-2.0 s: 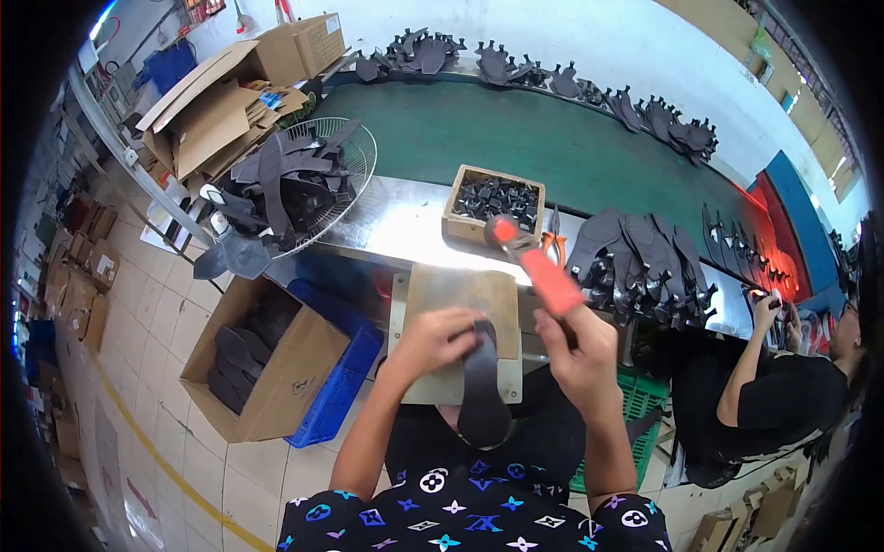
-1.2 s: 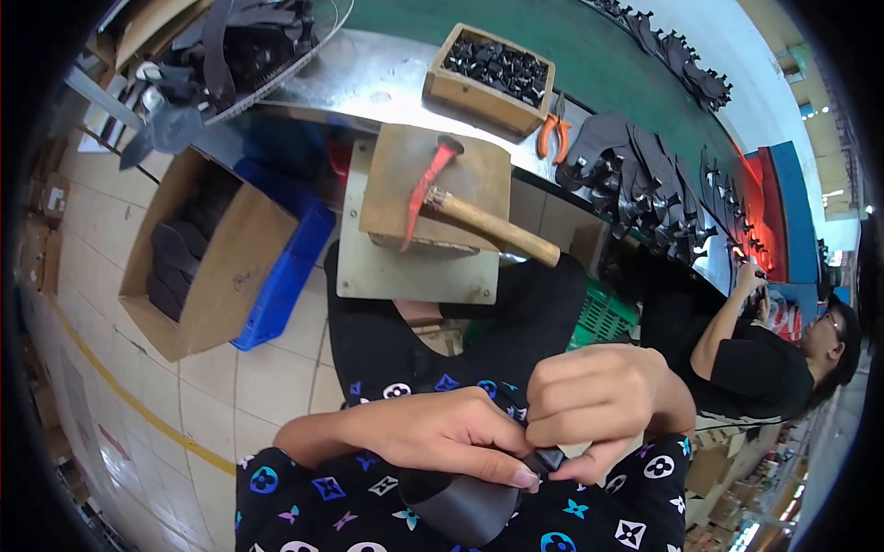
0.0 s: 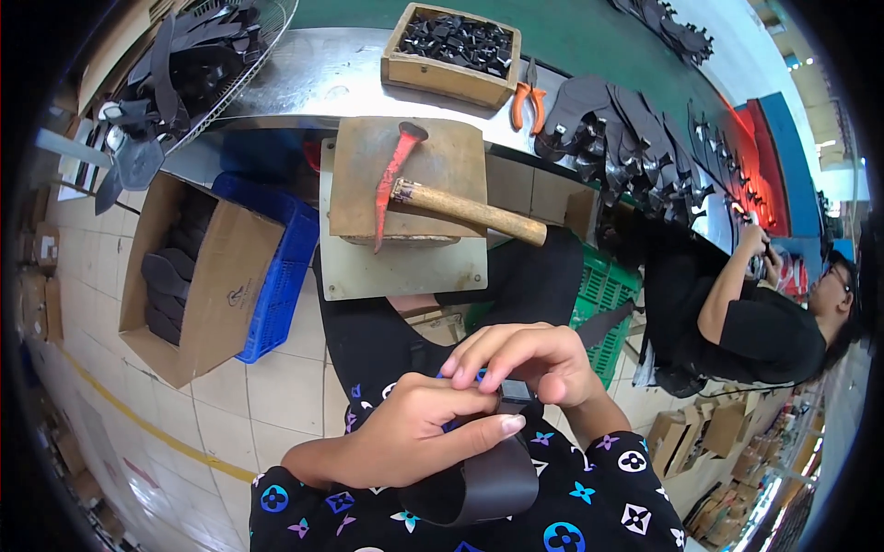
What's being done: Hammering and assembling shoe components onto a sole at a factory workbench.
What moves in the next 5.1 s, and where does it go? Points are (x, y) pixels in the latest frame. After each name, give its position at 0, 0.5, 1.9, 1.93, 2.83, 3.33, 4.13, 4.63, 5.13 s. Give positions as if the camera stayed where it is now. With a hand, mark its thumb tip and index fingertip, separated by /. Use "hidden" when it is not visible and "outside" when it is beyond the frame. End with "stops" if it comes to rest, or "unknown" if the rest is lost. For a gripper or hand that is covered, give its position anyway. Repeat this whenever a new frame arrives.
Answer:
red-headed hammer with wooden handle: (435, 201) (433, 196) (525, 126) (483, 136) (422, 215) (422, 215) (422, 215) (422, 215) (407, 215)
dark gray shoe sole: (495, 472) (427, 368) (450, 284) (452, 321) (498, 524) (519, 505) (318, 218) (222, 3) (222, 3)
dark gray shoe sole: hidden hidden hidden hidden hidden hidden hidden (655, 119) (362, 194)
left hand: (510, 432)/(509, 424) (459, 301)/(479, 301) (423, 254)/(424, 231) (437, 285)/(437, 264) (529, 494)/(522, 487) (528, 468)/(530, 454) (319, 196)/(318, 171) (304, 66)/outside (336, 178)/(330, 154)
right hand: (566, 391)/(483, 389) (476, 239)/(489, 179) (532, 206)/(539, 171) (515, 210)/(523, 175) (553, 478)/(537, 448) (574, 452)/(517, 396) (481, 249)/(450, 214) (673, 96)/(669, 101) (459, 254)/(476, 198)

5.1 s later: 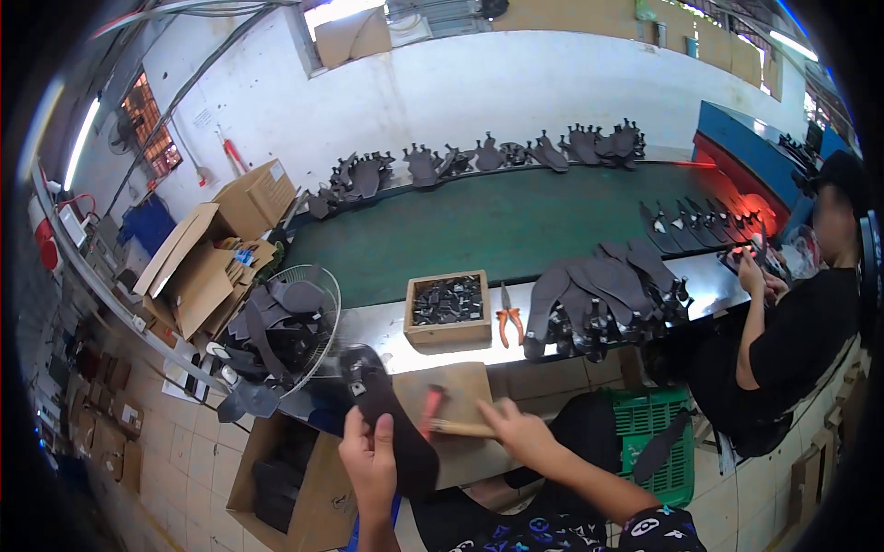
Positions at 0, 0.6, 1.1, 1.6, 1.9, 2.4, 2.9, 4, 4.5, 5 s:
red-headed hammer with wooden handle: (453, 426) (591, 469) (588, 416) (525, 355) (496, 337) (450, 364) (470, 353) (482, 379) (463, 410) (463, 410)
dark gray shoe sole: (391, 421) (446, 421) (446, 421) (446, 421) (435, 416) (455, 445) (457, 448) (460, 445) (479, 537) outside
small black heel tip: hidden hidden hidden (487, 381) (478, 381) (465, 381) (453, 381) (455, 385) (489, 488) (503, 512)
left hand: (385, 415)/(381, 403) (469, 290)/(468, 285) (461, 282)/(446, 259) (478, 381)/(459, 348) (443, 355)/(434, 340) (454, 391)/(444, 382) (455, 390)/(450, 379) (461, 405)/(453, 385) (491, 509)/(508, 509) (501, 531)/(527, 545)
right hand: (495, 443)/(493, 403) (575, 478)/(569, 477) (567, 423)/(562, 413) (495, 384)/(496, 378) (476, 368)/(474, 368) (458, 380)/(458, 372) (466, 388)/(467, 375) (488, 403)/(482, 379) (474, 464)/(460, 444) (501, 504)/(481, 516)

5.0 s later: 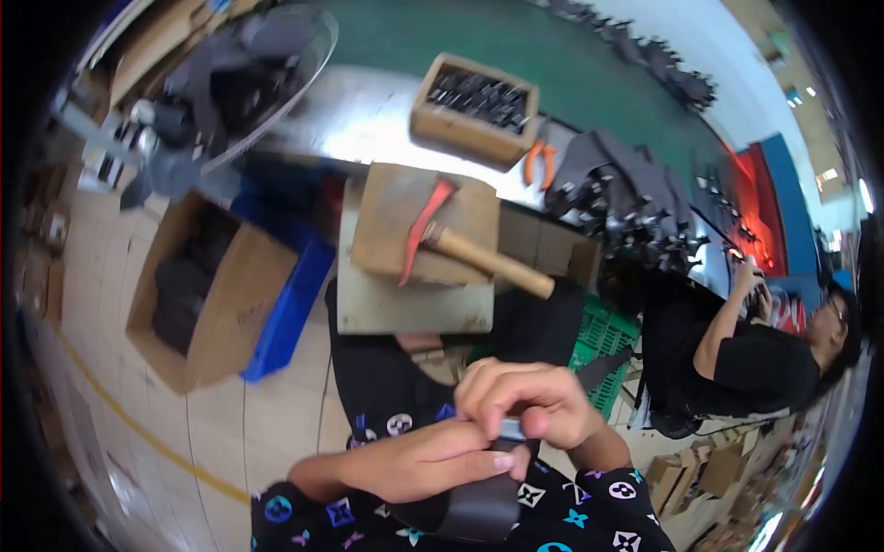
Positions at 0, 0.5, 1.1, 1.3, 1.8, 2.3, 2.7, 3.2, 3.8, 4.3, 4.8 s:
red-headed hammer with wooden handle: (459, 247) (459, 247) (459, 247) (459, 247) (459, 247) (459, 247) (449, 261) (620, 384) (607, 311) (644, 272) (630, 309)
dark gray shoe sole: (483, 504) (492, 493) (500, 463) (510, 446) (608, 358) (630, 370) stops
dark gray shoe sole: hidden hidden hidden hidden (633, 168) (662, 177) (506, 151) (429, 272) stops
small black heel tip: hidden hidden hidden hidden hidden hidden hidden hidden hidden (545, 300) (526, 338)
left hand: (506, 456)/(518, 471) (516, 446)/(516, 463) (497, 413)/(493, 412) (518, 384)/(517, 385) (623, 203)/(615, 177) (641, 123)/(631, 112) (398, 1)/outside (475, 131)/(477, 114) (497, 121)/(491, 120) (539, 310)/(541, 312) (508, 353)/(504, 336)
right hand: (540, 431)/(479, 428) (553, 430)/(489, 415) (508, 402)/(493, 382) (529, 378)/(522, 361) (618, 393)/(620, 390) (605, 316)/(611, 306) (466, 293)/(489, 255) (570, 384)/(564, 386) (585, 308)/(589, 296) (549, 318)/(548, 272) (514, 367)/(521, 322)

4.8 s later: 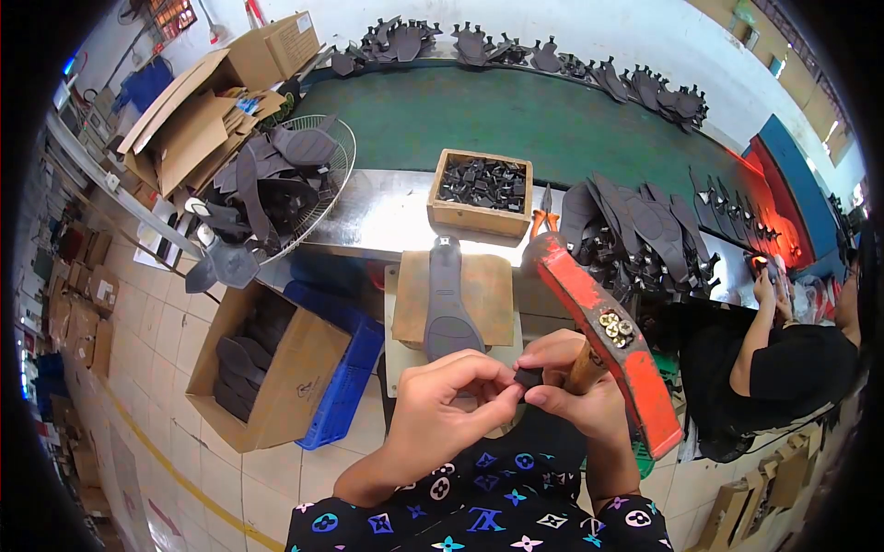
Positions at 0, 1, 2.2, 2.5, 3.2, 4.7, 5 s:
red-headed hammer with wooden handle: (605, 342) (450, 251) (495, 281) (561, 262) (534, 268) (466, 317) (482, 318)
dark gray shoe sole: (447, 306) (466, 356) (466, 353) (466, 353) (472, 373) (469, 482) (471, 467)
small black heel tip: (528, 378) hidden (451, 273) (452, 276) (461, 303) (492, 429) (469, 391)
left hand: (512, 391)/(509, 377) (456, 278)/(450, 266) (455, 283)/(453, 271) (458, 301)/(436, 253) (455, 323)/(458, 303) (488, 459)/(502, 458) (469, 415)/(487, 421)
right hand: (521, 403)/(523, 365) (462, 276)/(459, 265) (497, 326)/(503, 270) (518, 330)/(520, 273) (523, 328)/(528, 291) (553, 365)/(528, 338) (534, 234)/(541, 221)

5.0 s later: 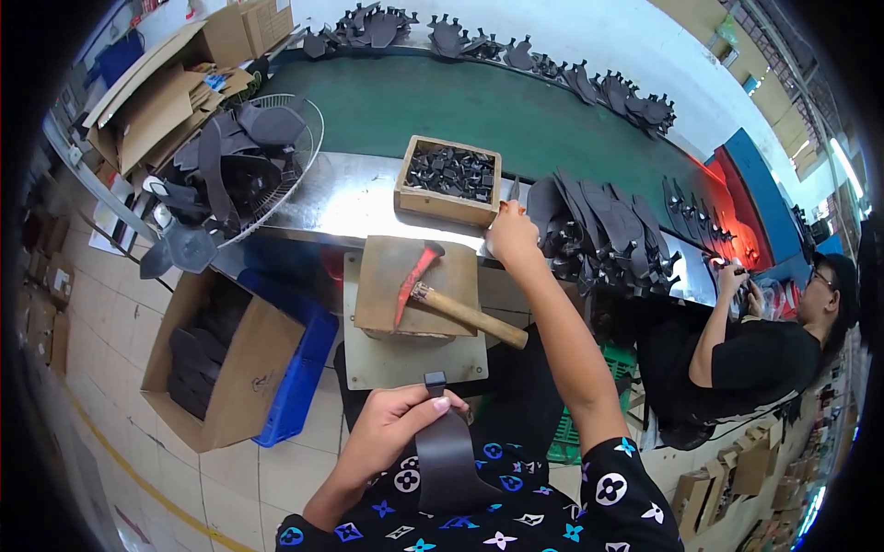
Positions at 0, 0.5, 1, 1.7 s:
orange-handled pliers: (512, 204) (523, 201) (562, 347) (555, 406)
dark gray shoe sole: (446, 455) (415, 469) (465, 471) (486, 490)
small black heel tip: (435, 379) (401, 391) (451, 401) (485, 425)
left hand: (438, 403)/(454, 409) (414, 414)/(436, 415) (459, 423)/(470, 433) (490, 448)/(499, 456)
right hand: (492, 226)/(499, 214) (521, 200)/(513, 210) (563, 386)/(522, 360) (610, 435)/(559, 417)

